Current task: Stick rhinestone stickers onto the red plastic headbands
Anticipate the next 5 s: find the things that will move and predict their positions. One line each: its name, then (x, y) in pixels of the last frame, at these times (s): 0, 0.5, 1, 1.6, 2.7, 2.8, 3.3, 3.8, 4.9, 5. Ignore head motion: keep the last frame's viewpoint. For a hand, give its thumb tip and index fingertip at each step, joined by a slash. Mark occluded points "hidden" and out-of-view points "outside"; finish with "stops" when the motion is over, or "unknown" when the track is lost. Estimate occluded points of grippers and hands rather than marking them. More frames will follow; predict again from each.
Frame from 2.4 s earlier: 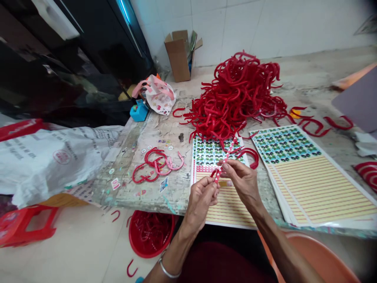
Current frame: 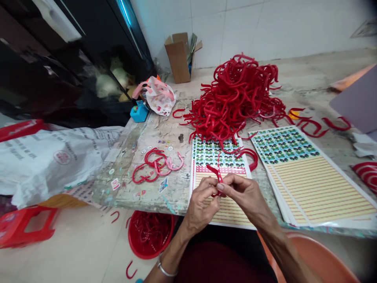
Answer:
red plastic headband: (217, 175) (216, 176) (221, 184) (223, 183) (224, 184) (225, 184) (224, 183) (221, 182) (225, 181) (224, 180)
red dotted sticker strip: (219, 167) (216, 168) (222, 172) (226, 171) (230, 176) (229, 176) (227, 175) (223, 175) (226, 179) (225, 179)
left hand: (220, 198)/(227, 200) (221, 195)/(227, 190) (224, 198)/(228, 209) (223, 198)/(227, 208) (224, 196)/(228, 202) (223, 197)/(228, 203) (220, 195)/(229, 203) (220, 193)/(227, 202) (225, 201)/(230, 202) (225, 200)/(229, 206)
right hand: (219, 187)/(222, 190) (217, 188)/(219, 192) (223, 176)/(222, 177) (226, 174)/(227, 177) (230, 180)/(233, 184) (231, 178)/(232, 180) (229, 175)/(229, 176) (230, 181)/(232, 170) (225, 189)/(225, 186) (225, 191)/(225, 188)

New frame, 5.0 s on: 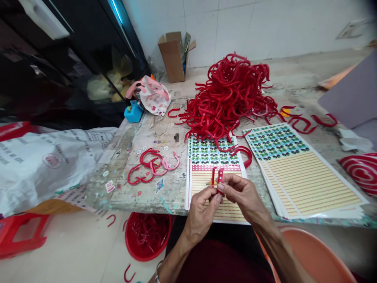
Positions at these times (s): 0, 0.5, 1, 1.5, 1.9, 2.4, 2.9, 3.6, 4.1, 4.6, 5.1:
red plastic headband: (220, 178) (218, 182) (186, 175) (173, 167) stops
red plastic headband: (246, 153) (246, 153) (246, 153) (258, 154) (268, 168) (231, 181) (204, 163) (189, 155) (187, 154) (186, 155) (192, 154)
red dotted sticker strip: (220, 176) (220, 183) (188, 175) hidden hidden hidden hidden hidden hidden hidden hidden
red dotted sticker strip: hidden hidden hidden hidden hidden hidden hidden (216, 170) (225, 168) (214, 167) (210, 172)
yellow craft knife: (211, 182) (211, 182) (211, 182) (211, 182) (211, 182) (211, 182) (211, 182) (194, 167) (198, 164) (202, 160) (212, 166)
left hand: (220, 197)/(224, 202) (217, 199)/(218, 208) (187, 187)/(188, 187) (188, 182)/(189, 176) (207, 180)/(211, 178) (218, 186)/(227, 179) (200, 182)/(203, 180) (191, 169)/(191, 170) (191, 169)/(192, 169) (191, 169)/(192, 169) (194, 169)/(195, 170)
right hand: (220, 188)/(220, 185) (218, 189)/(220, 188) (234, 172)/(229, 169) (254, 162)/(252, 163) (261, 155)/(257, 151) (229, 160)/(224, 160) (218, 162)/(213, 158) (204, 167)/(202, 169) (197, 166)/(197, 168) (205, 161)/(208, 162) unknown

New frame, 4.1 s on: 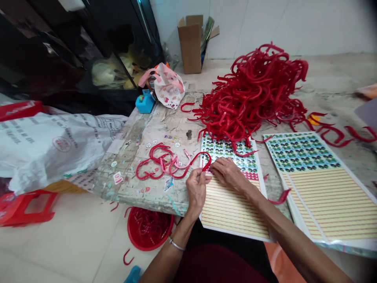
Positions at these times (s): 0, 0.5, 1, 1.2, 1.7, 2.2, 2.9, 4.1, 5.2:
red plastic headband: (205, 156) (204, 157) (213, 158) (237, 158) (227, 154) (238, 161) (234, 178) stops
red dotted sticker strip: (244, 175) (232, 173) (233, 181) (234, 185) (239, 187) (259, 176) (245, 169) (243, 166) (251, 167)
yellow craft knife: (220, 170) (225, 166) (240, 175) (249, 181) (249, 192) (245, 191) (240, 190) stops
left hand: (206, 172)/(205, 171) (205, 172)/(206, 172) (211, 173)/(210, 174) (222, 179)/(226, 179) (218, 175)/(221, 174) (227, 183)/(229, 182) (230, 191)/(234, 191) (230, 190)/(234, 192) (228, 187)/(230, 195)
right hand: (212, 169)/(211, 170) (223, 166)/(225, 167) unknown

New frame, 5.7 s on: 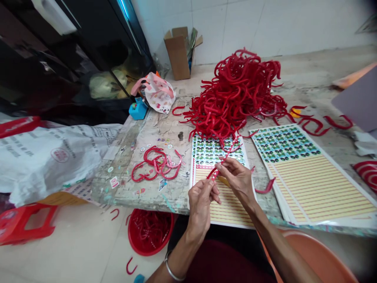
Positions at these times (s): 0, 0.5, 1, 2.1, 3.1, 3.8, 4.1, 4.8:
red plastic headband: (214, 171) (215, 169) (218, 171) (219, 175) (224, 182) (224, 179) (225, 181) (224, 178)
red dotted sticker strip: (229, 153) (228, 154) (227, 185) (232, 161) (227, 178) (230, 178) (234, 170) (229, 178)
left hand: (213, 181)/(217, 188) (220, 182)/(225, 186) (221, 181)/(225, 185) (224, 182)/(230, 192) (227, 191)/(231, 192) (229, 189)/(232, 190) (226, 191)/(230, 195) (229, 196)/(234, 198)
right hand: (219, 167)/(220, 159) (222, 167)/(222, 161) (230, 171)/(226, 166) (223, 177)/(220, 175) (228, 174)/(224, 172) (234, 174)/(230, 172) (229, 175)/(224, 171) (227, 187)/(229, 161)

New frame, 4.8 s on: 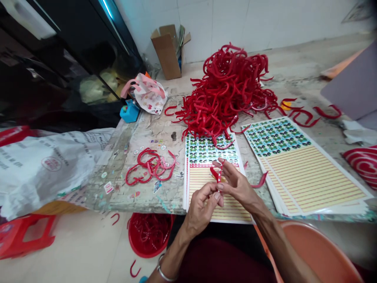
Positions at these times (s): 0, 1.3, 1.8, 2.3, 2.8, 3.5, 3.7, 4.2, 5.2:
red plastic headband: (216, 175) (218, 184) (176, 164) (172, 164) (161, 167) stops
red plastic headband: (262, 182) (262, 182) (262, 182) (262, 166) (232, 171) (187, 157) (187, 152) stops
red dotted sticker strip: (220, 176) (218, 184) (177, 164) hidden hidden hidden hidden hidden hidden
red dotted sticker strip: hidden hidden hidden hidden (206, 167) (206, 167) (206, 167) (219, 165) (308, 134)
yellow craft knife: hidden hidden (219, 178) (219, 178) (219, 178) (215, 179) (206, 173) hidden hidden
left hand: (220, 194)/(225, 195) (220, 199)/(225, 200) (186, 177)/(187, 176) (180, 168)/(180, 164) (224, 189)/(227, 188) (187, 173)/(188, 173) (188, 166)/(189, 168) stops
right hand: (218, 185)/(220, 159) (226, 170)/(216, 167) (225, 179)/(221, 168) (263, 175)/(261, 174) (238, 168)/(236, 171) (217, 180)/(218, 181) (211, 174)/(207, 174) (197, 163)/(196, 164) (326, 127)/(316, 128)

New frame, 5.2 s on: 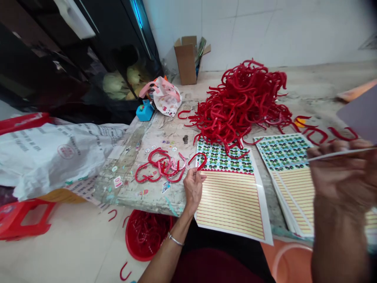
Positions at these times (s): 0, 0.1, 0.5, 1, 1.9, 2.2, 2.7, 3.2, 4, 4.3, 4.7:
red plastic headband: (203, 156) (204, 156) (222, 160) (211, 158) (218, 169) (217, 170) (229, 172) (226, 177) stops
red dotted sticker strip: (339, 153) (355, 157) (223, 189) (229, 181) (236, 177) (238, 178) (243, 179) (240, 174) (233, 180) (234, 180) (237, 177)
yellow craft knife: hidden hidden (231, 182) (233, 189) (233, 223) stops
left hand: (201, 170)/(201, 170) (201, 170)/(201, 171) (214, 179)/(216, 179) (206, 176)/(208, 177) (213, 183)/(215, 182) (211, 187)/(212, 186) (220, 189)/(224, 188) (223, 189)/(226, 189) (224, 189)/(228, 190) stops
right hand: (356, 149)/(346, 148) (376, 153)/(368, 154) (224, 185)/(226, 184) (223, 190)/(231, 189) (242, 177)/(243, 179) (296, 172)/(291, 172) (237, 182)/(238, 184) (231, 182)/(229, 183) (229, 180)/(230, 183) (228, 182)/(232, 183) (227, 183)/(230, 182)

